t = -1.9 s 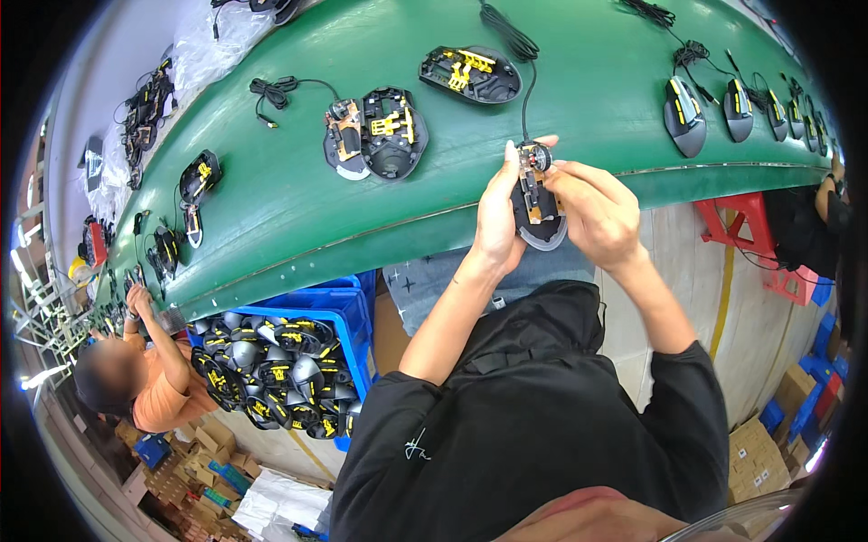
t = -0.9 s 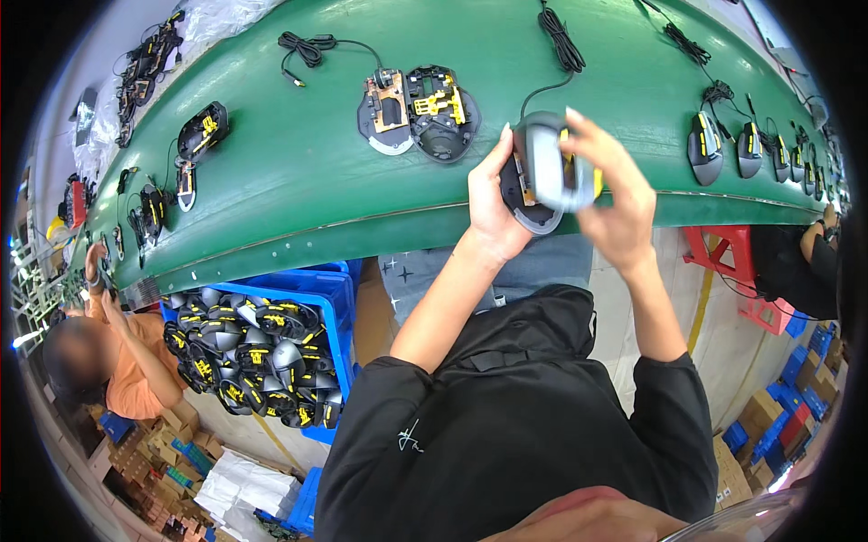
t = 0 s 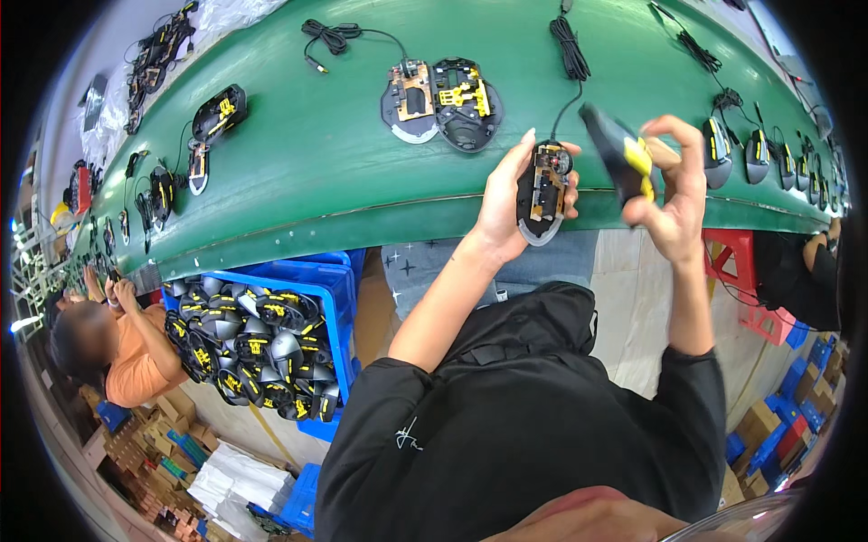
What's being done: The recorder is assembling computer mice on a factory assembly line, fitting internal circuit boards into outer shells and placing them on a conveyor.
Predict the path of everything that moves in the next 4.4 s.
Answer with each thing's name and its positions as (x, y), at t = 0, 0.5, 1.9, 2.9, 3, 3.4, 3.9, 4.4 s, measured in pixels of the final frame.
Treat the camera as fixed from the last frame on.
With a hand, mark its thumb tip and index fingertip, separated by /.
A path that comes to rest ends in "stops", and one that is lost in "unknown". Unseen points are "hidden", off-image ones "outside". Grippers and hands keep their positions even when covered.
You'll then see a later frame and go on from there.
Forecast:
wired mouse base with circuit board: (544, 191) (547, 183) (603, 172) hidden hidden hidden hidden hidden
black and grey mouse top shell: (620, 160) (568, 170) (627, 151) (687, 113) stops
wired mouse base with circuit board: (411, 100) (411, 100) (411, 100) (462, 161) (467, 166) (471, 167) (476, 167) (475, 174)
left hand: (531, 138)/(573, 148) (520, 139)/(556, 116) (612, 202)/(582, 123) (491, 159)/(475, 122) (484, 154)/(484, 118) (442, 144)/(468, 110) (449, 139)/(478, 105) (454, 130)/(496, 110)
right hand: (610, 199)/(631, 135) (542, 188)/(581, 134) (646, 173)/(636, 151) (513, 140)/(516, 114) (514, 142)/(511, 123) (513, 150)/(532, 114) (517, 180)/(514, 165) (565, 165)/(559, 149)

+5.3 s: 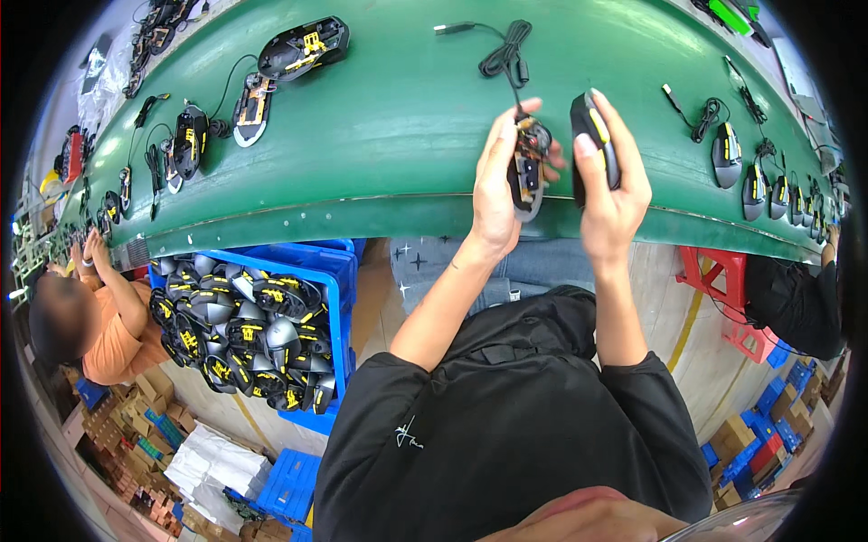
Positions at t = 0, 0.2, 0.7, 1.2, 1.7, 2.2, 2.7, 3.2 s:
wired mouse base with circuit board: (528, 167) (527, 169) (521, 175) (551, 179) (548, 173) (560, 158) (568, 166) (574, 153)
black and grey mouse top shell: (593, 146) (548, 164) (545, 169) (563, 195) (579, 143) (572, 180) (583, 189) (576, 171)
left hand: (509, 126)/(544, 108) (501, 130)/(534, 97) (552, 164)/(530, 120) (557, 196)/(555, 166) (576, 206)/(528, 115) (549, 179)/(543, 140) (566, 185)/(557, 150) (587, 181)/(570, 126)
right hand: (568, 141)/(584, 102) (530, 169)/(556, 122) (532, 204)/(582, 132) (566, 200)/(575, 163) (591, 178)/(575, 160) (561, 217)/(579, 170) (580, 194)/(593, 159) (608, 146)/(605, 127)

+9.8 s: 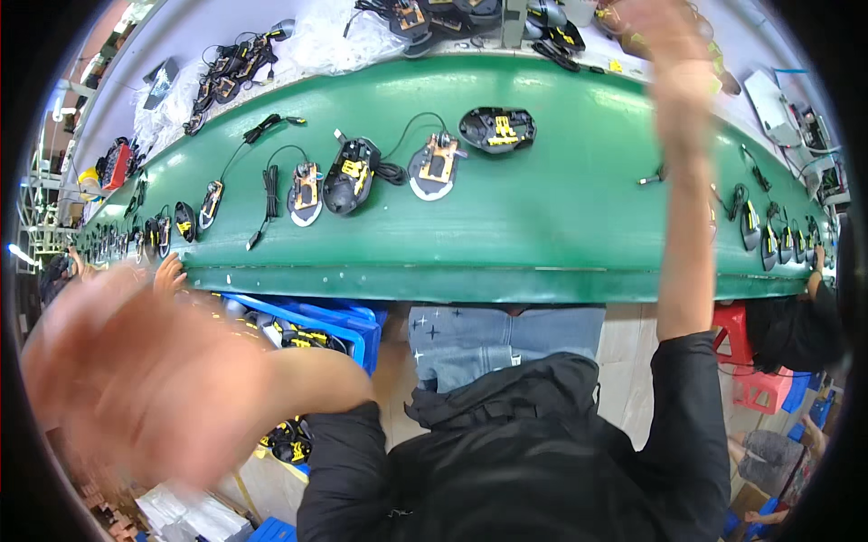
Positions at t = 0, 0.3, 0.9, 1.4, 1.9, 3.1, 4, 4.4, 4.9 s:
wired mouse base with circuit board: (434, 167) (434, 167) (474, 190) (481, 232) (462, 234) (492, 243) (496, 238) (483, 228) (496, 231)
black and grey mouse top shell: (496, 129) (519, 138) (576, 138) (576, 138) (576, 138) (576, 138) (584, 163) (514, 224) (519, 235)
left hand: (147, 370)/(142, 244) (478, 220)/(467, 202) (501, 223)/(473, 199) (474, 225)/(504, 213) (469, 243)/(509, 243) (468, 249)/(488, 231) (479, 220)/(509, 214) (478, 213)/(507, 202) (485, 218)/(512, 202)
right hand: (579, 70)/(584, 18) (530, 170)/(535, 117) (481, 190)/(503, 161) (513, 236)/(525, 208) (496, 227)/(500, 220) (516, 261)/(521, 241) (581, 160)/(600, 135) (533, 263)/(540, 214) (511, 266)/(527, 216)

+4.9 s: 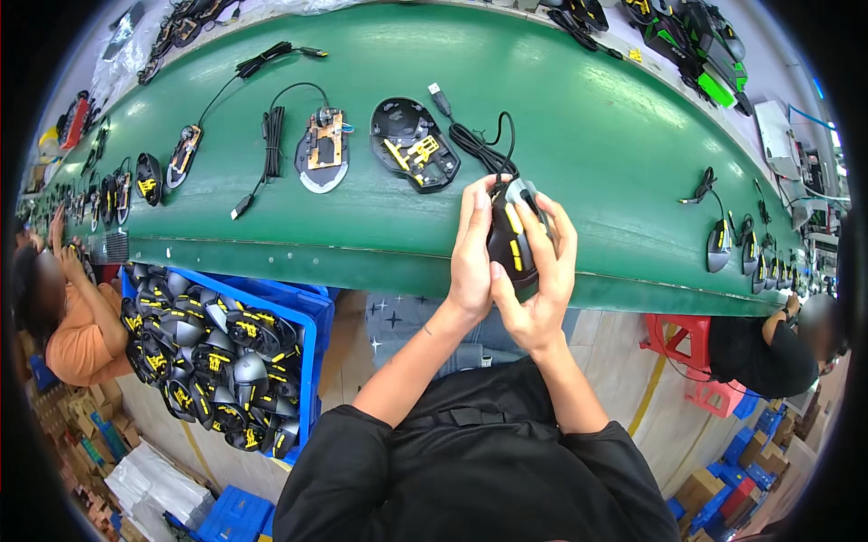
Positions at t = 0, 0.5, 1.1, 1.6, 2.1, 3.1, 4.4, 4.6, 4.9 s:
wired mouse base with circuit board: (498, 241) (501, 234) (498, 234) (508, 247) (550, 236) hidden hidden hidden hidden
black and grey mouse top shell: (518, 233) (517, 234) (500, 251) (527, 232) (566, 227) (678, 216) stops
wired mouse base with circuit board: (323, 149) (323, 149) (323, 149) (323, 149) (323, 149) (390, 156) (450, 226) (442, 224) (442, 215)
black and grey mouse top shell: (414, 144) (414, 144) (414, 144) (414, 144) (414, 144) (476, 135) (515, 127) (515, 127) (526, 132)
left hand: (469, 195)/(504, 178) (504, 233)/(501, 169) (491, 242)/(501, 229) (522, 290)/(503, 233) (556, 282)/(538, 241) (405, 176)/(354, 140) (410, 195)/(464, 184) (400, 184)/(456, 178) (413, 172)/(461, 172)
right hand: (497, 262)/(526, 202) (496, 268)/(528, 211) (509, 279)/(526, 217) (579, 216)/(555, 198) (612, 185)/(580, 190) (460, 165)/(472, 105) (469, 236)/(469, 222) (473, 254)/(458, 237) (482, 100)/(515, 69)

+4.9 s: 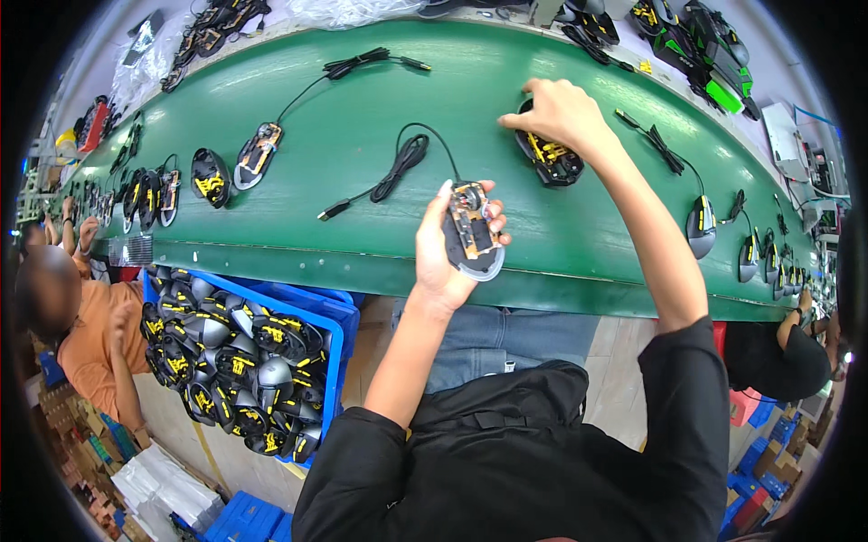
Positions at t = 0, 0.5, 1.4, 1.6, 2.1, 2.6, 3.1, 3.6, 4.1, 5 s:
wired mouse base with circuit board: (472, 229) (477, 253) (481, 263) (504, 255) (509, 248) hidden hidden hidden hidden hidden
black and grey mouse top shell: (549, 146) (490, 185) (482, 241) (505, 269) (522, 236) (646, 199) (647, 201) stops
wired mouse base with circuit board: (256, 156) (256, 156) (256, 156) (256, 156) (256, 156) (256, 156) (256, 156) (319, 167) (404, 220) (384, 237)
left hand: (440, 187)/(488, 187) (448, 199)/(487, 184) (467, 226)/(475, 202) (506, 272)/(499, 237) (528, 285)/(492, 220) (537, 276)/(539, 261) (263, 152)/(218, 154) (286, 178)/(268, 182) (391, 193)/(424, 173) (373, 196)/(417, 181)
right hand: (506, 115)/(536, 83) (476, 208)/(503, 156) (510, 256)/(517, 206) (512, 273)/(515, 230) (563, 217)/(549, 204) (664, 169)/(656, 186) (631, 149)/(638, 138) (361, 139)/(357, 133) (441, 186)/(438, 167) (455, 264)/(426, 250)

